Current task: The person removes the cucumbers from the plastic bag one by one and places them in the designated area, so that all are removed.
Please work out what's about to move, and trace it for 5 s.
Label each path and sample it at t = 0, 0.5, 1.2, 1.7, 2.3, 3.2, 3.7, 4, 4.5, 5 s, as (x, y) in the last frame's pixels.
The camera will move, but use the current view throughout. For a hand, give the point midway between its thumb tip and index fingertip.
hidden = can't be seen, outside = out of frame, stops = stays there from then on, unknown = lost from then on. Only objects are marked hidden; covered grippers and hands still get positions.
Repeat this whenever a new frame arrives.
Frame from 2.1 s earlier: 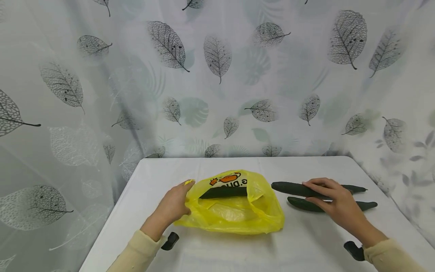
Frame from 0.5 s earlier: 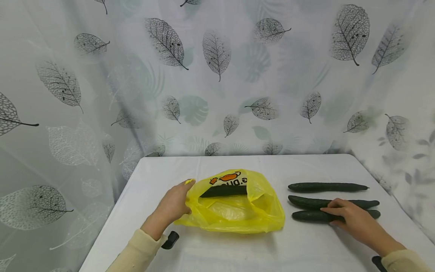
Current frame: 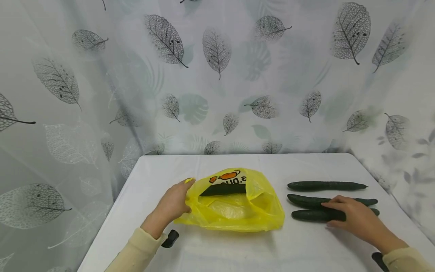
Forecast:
thick green cucumber: (229, 189) (229, 189) (229, 189) (229, 189) (229, 189) (221, 188) (220, 189) (220, 189) (223, 189) (224, 190)
yellow plastic bag: (232, 202) (232, 201) (227, 203) (240, 190) (224, 205) (227, 204) stops
right hand: (326, 217) (303, 211) (231, 215) (197, 207) (212, 165) (212, 185) (224, 184) (223, 184) (226, 189) (229, 189)

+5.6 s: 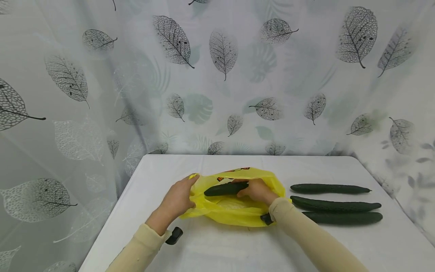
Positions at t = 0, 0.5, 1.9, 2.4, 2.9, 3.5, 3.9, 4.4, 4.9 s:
thick green cucumber: (232, 188) (232, 191) (249, 159) (273, 150) (291, 167) (308, 193) (314, 212) (326, 224) (331, 229)
right hand: (236, 189) (234, 191) (247, 159) (270, 151) (290, 169) (312, 195) (320, 210) (334, 226) (340, 231)

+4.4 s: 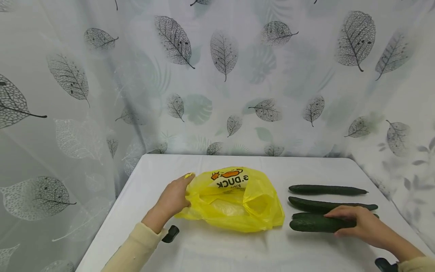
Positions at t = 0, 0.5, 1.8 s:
thick green cucumber: (324, 224) (329, 230) (327, 234)
right hand: (332, 226) (338, 232) (339, 234)

